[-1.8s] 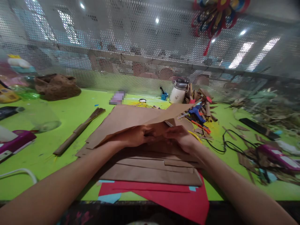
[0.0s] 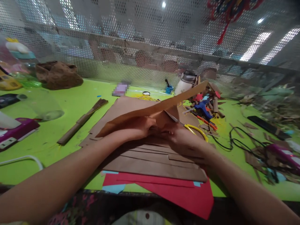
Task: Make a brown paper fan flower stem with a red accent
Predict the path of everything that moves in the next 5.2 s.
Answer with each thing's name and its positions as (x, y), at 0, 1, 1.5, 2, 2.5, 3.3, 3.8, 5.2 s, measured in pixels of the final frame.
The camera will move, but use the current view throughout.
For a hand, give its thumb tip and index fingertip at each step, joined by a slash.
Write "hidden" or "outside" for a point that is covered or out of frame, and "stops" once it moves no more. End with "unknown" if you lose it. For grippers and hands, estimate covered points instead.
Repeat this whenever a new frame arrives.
wide pleated brown paper piece: (153, 129) hidden hidden hidden (153, 122) (156, 122) (157, 124) (155, 119)
narrow pleated brown paper piece: (162, 133) (162, 132) (162, 132) (162, 133) (160, 132) (167, 131) (167, 133) (178, 126)
left hand: (156, 131)/(154, 134) (159, 131)/(156, 132) (154, 131)/(153, 134) (151, 128)/(151, 131) (161, 129)/(156, 132) (166, 134)/(163, 132) (167, 135)/(162, 134) (169, 133)/(166, 133)
right hand: (164, 135)/(162, 138) (169, 135)/(164, 137) (172, 137)/(166, 135) (174, 137)/(173, 138) (173, 138)/(173, 137) (169, 131)/(169, 133) (172, 131)/(175, 135) (184, 128)/(179, 125)

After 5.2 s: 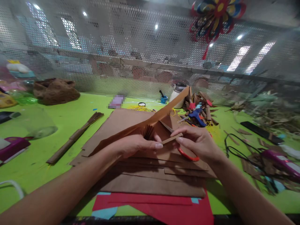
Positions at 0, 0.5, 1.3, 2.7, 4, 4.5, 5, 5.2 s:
wide pleated brown paper piece: (149, 133) (151, 134) (154, 138) (151, 135) (146, 138) (145, 137) (147, 135) (148, 136)
narrow pleated brown paper piece: (171, 139) (164, 144) (167, 145) (168, 143) (164, 150) stops
left hand: (162, 147)/(160, 147) (165, 143)/(165, 153) (168, 152)/(164, 150) (163, 150)/(162, 145) (144, 119)/(165, 136) (144, 120)/(163, 133) (145, 143)/(159, 130) (147, 141)/(160, 131)
right hand: (177, 140)/(172, 137) (174, 136)/(167, 132) (173, 138)/(166, 137) (177, 147)/(168, 134) (176, 143)/(175, 142) (175, 142)/(174, 141) (173, 143)/(172, 143) (173, 144)/(173, 145)

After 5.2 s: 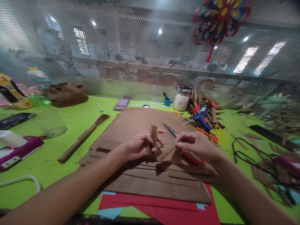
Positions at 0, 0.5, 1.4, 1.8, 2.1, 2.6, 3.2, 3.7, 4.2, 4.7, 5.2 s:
wide pleated brown paper piece: (153, 137) (154, 143) (153, 145) (154, 146) (154, 147) (154, 146) (158, 139) (162, 142) (160, 139) (161, 140) (143, 124)
narrow pleated brown paper piece: (167, 152) (163, 165) (161, 169) (161, 170) (161, 171) (161, 169) (164, 156) (167, 151) (166, 152) (170, 146) (154, 124)
left hand: (152, 143)/(164, 133) (155, 143)/(165, 141) (155, 144)/(164, 147) (156, 145)/(165, 148) (156, 145)/(165, 151) (156, 144)/(169, 146) (166, 145)/(169, 146) (174, 153)/(169, 150) (172, 150)/(167, 149) (170, 152)/(167, 149) (155, 128)/(152, 128)
right hand: (177, 146)/(177, 147) (176, 155)/(175, 157) (174, 159)/(172, 163) (174, 160)/(172, 163) (173, 160)/(172, 164) (174, 159)/(172, 162) (176, 149)/(173, 149) (176, 146)/(174, 144) (173, 142)/(174, 147) (181, 130)/(177, 136) (189, 150)/(182, 139)

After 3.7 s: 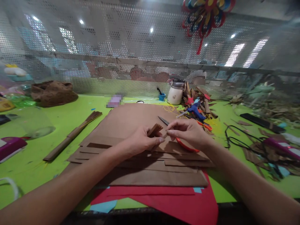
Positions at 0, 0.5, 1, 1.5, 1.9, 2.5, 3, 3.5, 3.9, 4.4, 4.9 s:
wide pleated brown paper piece: (154, 131) (153, 129) (154, 130) (134, 114) (122, 104) (120, 104) (118, 103) (118, 103) (118, 103) (117, 104) (110, 98)
narrow pleated brown paper piece: (160, 140) (159, 141) (164, 135) (145, 113) (134, 101) (130, 100) (129, 98) (129, 99) stops
scissors with red and yellow handles: (174, 130) (174, 130) (174, 130) (175, 130) (174, 119) (163, 128) stops
left hand: (167, 141)/(162, 139) (165, 138)/(160, 138) (164, 140)/(160, 138) (147, 117)/(144, 118) (137, 106)/(134, 105) (135, 104)/(132, 105) (135, 104)/(131, 105) (136, 104)/(132, 106) (134, 105)/(130, 106) (134, 104)/(131, 106) (126, 99)/(125, 97)
right hand: (169, 133)/(168, 132) (165, 129)/(167, 136) (174, 118)/(170, 126) (183, 140)/(176, 130) (176, 129)/(171, 118) (172, 142)/(161, 128) (175, 141)/(163, 125) stops

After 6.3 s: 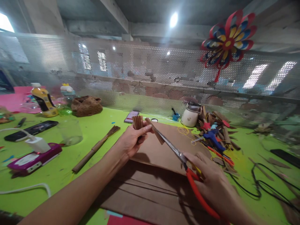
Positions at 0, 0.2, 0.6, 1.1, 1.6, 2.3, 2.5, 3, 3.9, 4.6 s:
wide pleated brown paper piece: (138, 124) (137, 123) (140, 125) (138, 124) (140, 126) (140, 125) (140, 125) (141, 127) (142, 128) (143, 129)
narrow pleated brown paper piece: (155, 131) (155, 131) (158, 134) (156, 132) (159, 136) (159, 137) (159, 137) (160, 138) (162, 141) (164, 143)
scissors with red and yellow handles: (181, 157) (181, 157) (182, 157) (182, 158) (182, 159) (183, 161) (183, 161) (183, 162) (183, 163) (182, 161)
left hand: (151, 127)/(149, 127) (151, 128)/(149, 127) (153, 130)/(149, 130) (151, 128)/(148, 127) (153, 131)/(150, 130) (153, 131)/(149, 129) (153, 131)/(149, 129) (154, 132)/(150, 130) (156, 134)/(154, 132) (157, 135)/(154, 134)
right hand: (194, 174)/(181, 157) (193, 174)/(181, 156) (194, 173)/(181, 156) (192, 174)/(181, 157) (191, 175)/(180, 157) (191, 176)/(181, 159) (191, 177)/(181, 159) (184, 178)/(181, 158) (186, 179)/(180, 158) (188, 179)/(180, 157)

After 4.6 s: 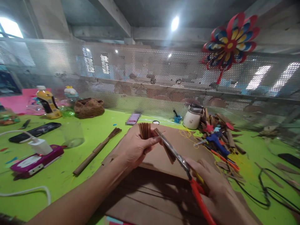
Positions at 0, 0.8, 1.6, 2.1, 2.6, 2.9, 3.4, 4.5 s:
wide pleated brown paper piece: (145, 131) (145, 131) (145, 132) (146, 132) (147, 133) (150, 135) (158, 144) (173, 159)
narrow pleated brown paper piece: (166, 147) (167, 149) (167, 151) (166, 151) (168, 151) (166, 152) (167, 161) (182, 168)
scissors with red and yellow handles: (185, 165) (186, 166) (185, 165) (186, 167) (186, 166) (192, 152) (193, 154) (202, 164)
left hand: (159, 138)/(156, 136) (160, 139)/(156, 138) (159, 140)/(156, 137) (160, 141)/(157, 137) (160, 141)/(157, 137) (163, 143)/(160, 142) (168, 153)/(167, 149) (184, 174)/(182, 175)
right hand: (192, 185)/(183, 161) (194, 184)/(184, 162) (194, 184)/(185, 161) (194, 182)/(184, 161) (191, 183)/(183, 163) (197, 165)/(193, 151) (196, 157)/(197, 152) (189, 164)/(187, 162)

